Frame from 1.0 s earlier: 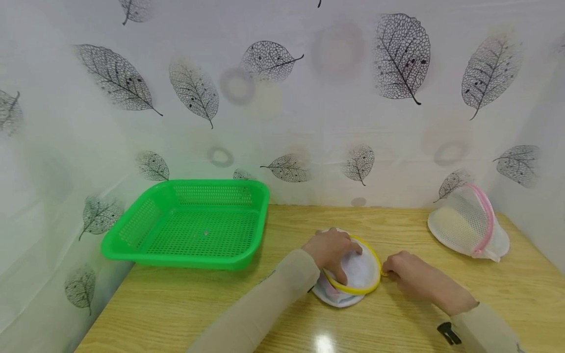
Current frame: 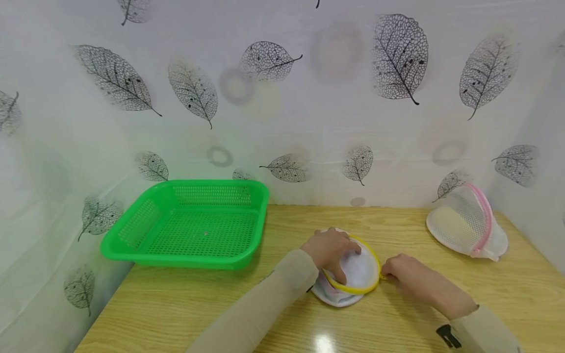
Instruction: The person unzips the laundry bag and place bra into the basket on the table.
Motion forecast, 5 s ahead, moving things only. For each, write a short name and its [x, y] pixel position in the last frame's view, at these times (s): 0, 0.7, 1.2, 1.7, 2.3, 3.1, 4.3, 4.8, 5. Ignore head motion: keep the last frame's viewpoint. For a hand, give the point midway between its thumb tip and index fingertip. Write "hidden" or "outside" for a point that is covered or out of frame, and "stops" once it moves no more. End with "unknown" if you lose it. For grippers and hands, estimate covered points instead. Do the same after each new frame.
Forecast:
right hand: [389, 283] [389, 285] [388, 287] [385, 277] [377, 251] [374, 251] [380, 257] stops

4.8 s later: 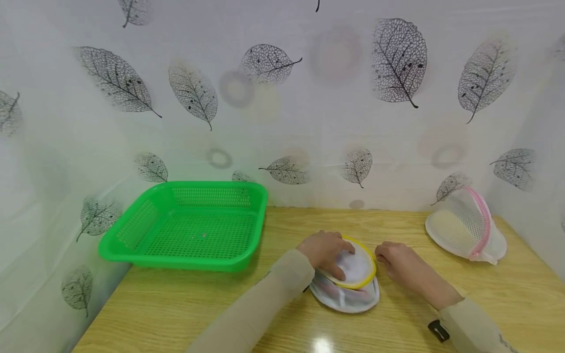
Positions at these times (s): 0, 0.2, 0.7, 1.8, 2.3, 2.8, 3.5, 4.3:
right hand: [379, 261] [379, 262] [380, 264] [381, 267] [381, 269] [382, 271] [381, 275] [380, 278]

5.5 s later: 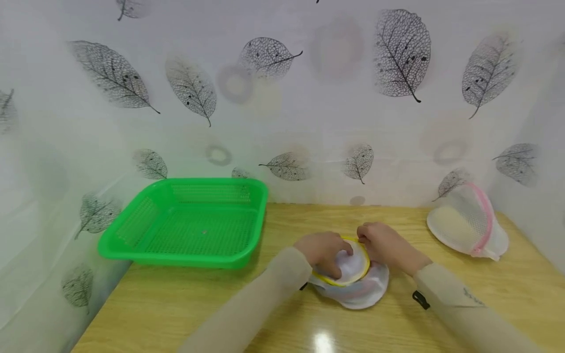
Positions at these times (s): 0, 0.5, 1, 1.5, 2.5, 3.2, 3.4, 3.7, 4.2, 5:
right hand: [362, 244] [365, 248] [368, 249] [369, 251] [368, 254] [371, 255] [371, 256] [372, 256] stops

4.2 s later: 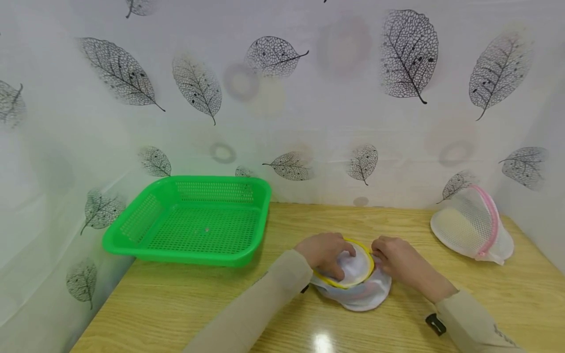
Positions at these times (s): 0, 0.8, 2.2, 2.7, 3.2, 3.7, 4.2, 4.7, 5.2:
right hand: [376, 259] [377, 261] [378, 263] [379, 266] [380, 267] [380, 268] [383, 270] [375, 263] [371, 248]

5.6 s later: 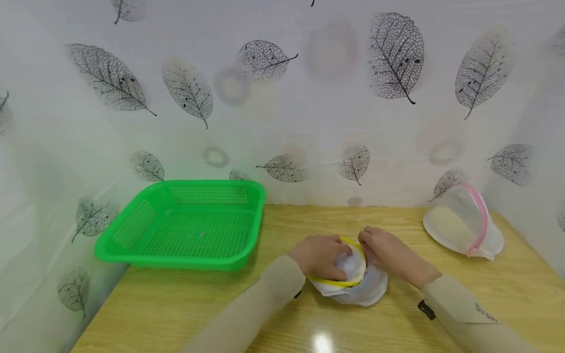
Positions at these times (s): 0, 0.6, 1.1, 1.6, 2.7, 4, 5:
right hand: [363, 249] [365, 252] [365, 252] [368, 255] [373, 261] [372, 265] [374, 267]

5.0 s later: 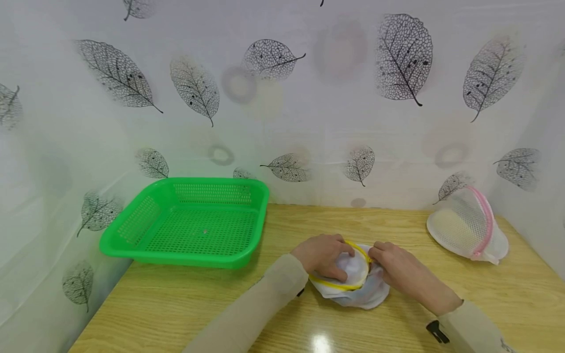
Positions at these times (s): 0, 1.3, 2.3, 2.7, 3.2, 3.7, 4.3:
left hand: [350, 269] [350, 269] [350, 269] [349, 268] [350, 269] [350, 268] [317, 236]
right hand: [377, 268] [378, 270] [379, 270] [376, 273] [375, 276] [372, 278] [371, 286]

